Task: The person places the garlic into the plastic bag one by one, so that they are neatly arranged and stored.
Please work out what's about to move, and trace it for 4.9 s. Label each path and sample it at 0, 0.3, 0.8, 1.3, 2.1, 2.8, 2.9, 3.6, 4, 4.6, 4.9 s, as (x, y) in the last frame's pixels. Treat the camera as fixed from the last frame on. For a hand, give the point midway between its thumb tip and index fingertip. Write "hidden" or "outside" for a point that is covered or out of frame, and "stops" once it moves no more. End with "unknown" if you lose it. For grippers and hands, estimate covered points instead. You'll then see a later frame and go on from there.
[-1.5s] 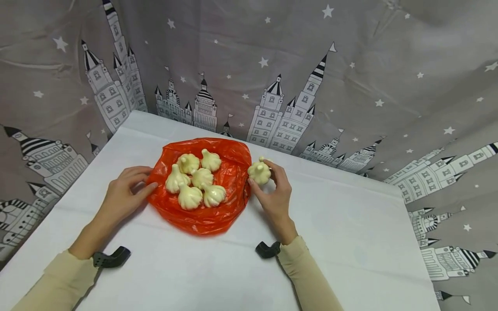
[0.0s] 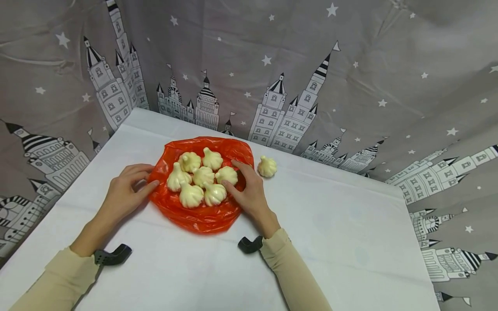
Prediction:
white garlic bulb: (267, 168) (267, 168) (267, 168) (267, 168) (267, 168) (268, 167) (268, 167) (261, 159) (245, 154) (232, 155) (232, 155)
right hand: (219, 172) (219, 172) (234, 169) (259, 170) (267, 166) (258, 166) (259, 166) (251, 159) (237, 154) (224, 155) (225, 154)

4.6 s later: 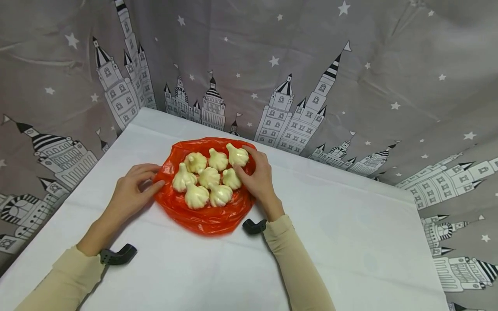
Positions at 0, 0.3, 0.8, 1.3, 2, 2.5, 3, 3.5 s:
right hand: (230, 156) (230, 156) (230, 157) (233, 156) (252, 163) (265, 186) (292, 219) (323, 228)

